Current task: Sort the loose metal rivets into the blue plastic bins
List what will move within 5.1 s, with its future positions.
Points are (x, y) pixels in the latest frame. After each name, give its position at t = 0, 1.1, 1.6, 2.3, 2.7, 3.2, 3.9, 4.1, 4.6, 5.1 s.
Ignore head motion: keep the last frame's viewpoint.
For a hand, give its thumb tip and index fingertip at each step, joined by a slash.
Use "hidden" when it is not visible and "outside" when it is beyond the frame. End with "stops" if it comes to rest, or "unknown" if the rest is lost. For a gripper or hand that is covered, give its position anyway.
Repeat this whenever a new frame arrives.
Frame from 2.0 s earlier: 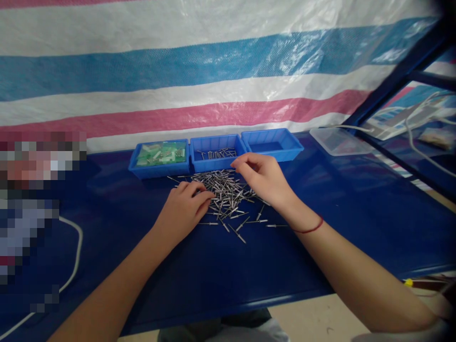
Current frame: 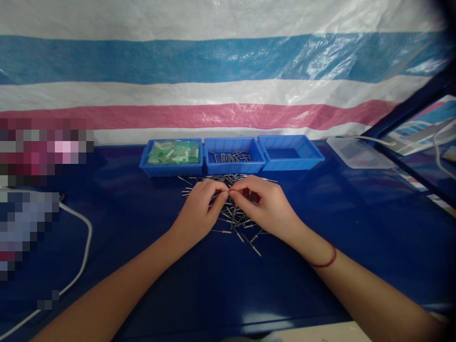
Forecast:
metal rivet: hidden hidden hidden hidden hidden hidden (245, 202) (232, 192) stops
left hand: (227, 194)/(228, 197) (227, 195)/(229, 193) (225, 193)/(223, 187) (239, 215)/(246, 212) (246, 218)/(241, 215) (245, 214)/(244, 213) (243, 204)/(243, 204) (232, 195)/(233, 192) (229, 196)/(222, 182) (228, 195)/(228, 192)
right hand: (234, 194)/(232, 199) (238, 193)/(233, 193) (237, 189)/(231, 191) (257, 170)/(254, 160) (256, 172)/(252, 163) (255, 173)/(249, 167) (250, 178)/(245, 180) (236, 192)/(236, 201) (233, 193)/(232, 203) (230, 195)/(232, 202)

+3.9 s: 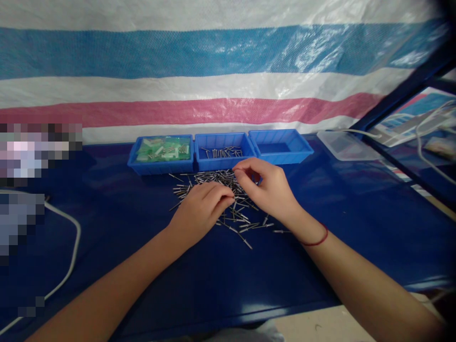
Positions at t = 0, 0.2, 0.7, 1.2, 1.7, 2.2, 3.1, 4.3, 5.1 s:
metal rivet: (234, 198) (221, 188) (217, 186) (219, 186) (219, 188) (241, 149) hidden hidden hidden
left hand: (232, 200)/(232, 199) (221, 191)/(223, 187) (218, 191)/(211, 178) (217, 191)/(217, 188) (215, 190)/(219, 190) (213, 188)/(219, 182) (232, 216)/(238, 214) (225, 196)/(226, 197) (218, 191)/(218, 189)
right hand: (239, 173)/(234, 176) (225, 188)/(225, 197) (221, 189)/(221, 199) (219, 191)/(221, 198) (221, 198)/(222, 191) (242, 161)/(242, 151) (242, 170)/(237, 160) (235, 179)/(230, 182) (223, 193)/(221, 197)

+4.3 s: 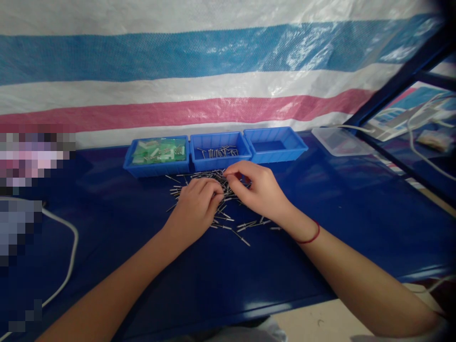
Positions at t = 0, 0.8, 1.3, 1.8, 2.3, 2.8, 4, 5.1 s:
metal rivet: hidden (215, 186) (216, 186) (227, 163) hidden hidden hidden hidden
left hand: (221, 196)/(223, 197) (214, 191)/(214, 189) (211, 189)/(214, 187) (211, 190)/(213, 179) (219, 203)/(223, 204) (222, 214)/(218, 213) (218, 213)/(217, 213) (210, 194)/(210, 196)
right hand: (231, 178)/(225, 181) (219, 193)/(217, 196) (221, 191)/(222, 192) (229, 164)/(233, 177) (240, 159)/(236, 162) (231, 171)/(228, 175) (225, 178)/(221, 182) (218, 196)/(216, 196)

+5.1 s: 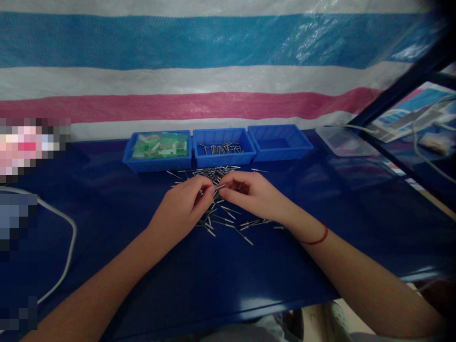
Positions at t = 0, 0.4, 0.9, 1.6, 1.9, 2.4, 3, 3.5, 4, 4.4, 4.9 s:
left hand: (213, 191)/(213, 193) (217, 194)/(216, 193) (220, 195)/(216, 197) (216, 202)/(216, 203) (215, 211)/(212, 210) (212, 212)/(211, 208) (206, 215)/(205, 214) (201, 211)/(198, 211) (205, 211)/(200, 213) (208, 200)/(207, 204) (210, 191)/(211, 193)
right hand: (222, 193)/(219, 193) (220, 187)/(219, 190) (220, 191)/(218, 191) (240, 156)/(236, 150) (241, 162)/(235, 160) (239, 167)/(233, 167) (236, 170)/(229, 170) (234, 173)/(227, 173) (233, 173)/(228, 175) (232, 181)/(226, 185) (218, 189)/(217, 194)

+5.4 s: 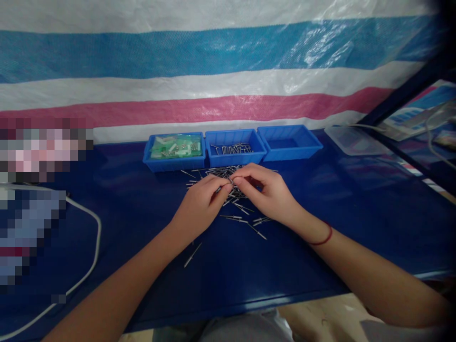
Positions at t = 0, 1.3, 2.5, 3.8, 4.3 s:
left hand: (230, 188)/(234, 191) (207, 190)/(205, 181) (241, 200)/(239, 191) (244, 185)/(245, 183) (244, 183)/(244, 184)
right hand: (236, 182)/(231, 183) (247, 152)/(243, 147) (248, 189)/(246, 192) (249, 182)/(246, 183) (252, 180)/(245, 178)

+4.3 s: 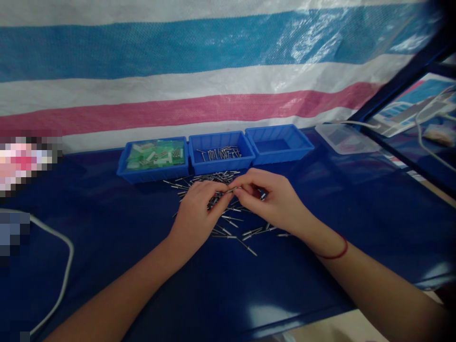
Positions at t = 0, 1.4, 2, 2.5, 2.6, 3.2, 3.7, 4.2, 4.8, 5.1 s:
metal rivet: hidden hidden hidden (232, 194) (234, 193) (226, 194) (223, 196) (220, 194) hidden hidden
left hand: (230, 195)/(230, 196) (214, 218)/(208, 187) (208, 211)/(198, 187) (210, 209)/(200, 184) (213, 212)/(202, 186) (225, 201)/(228, 200) (226, 204)/(228, 201) (216, 200)/(215, 199) (201, 202)/(206, 184) (200, 199)/(206, 191)
right hand: (238, 193)/(229, 191) (225, 203)/(224, 206) (242, 201)/(237, 205) (240, 200)/(227, 193) (241, 198)/(229, 189) (231, 197)/(227, 184) (225, 199)/(225, 196) (230, 200)/(223, 200) (223, 194)/(213, 187) (220, 203)/(212, 197)

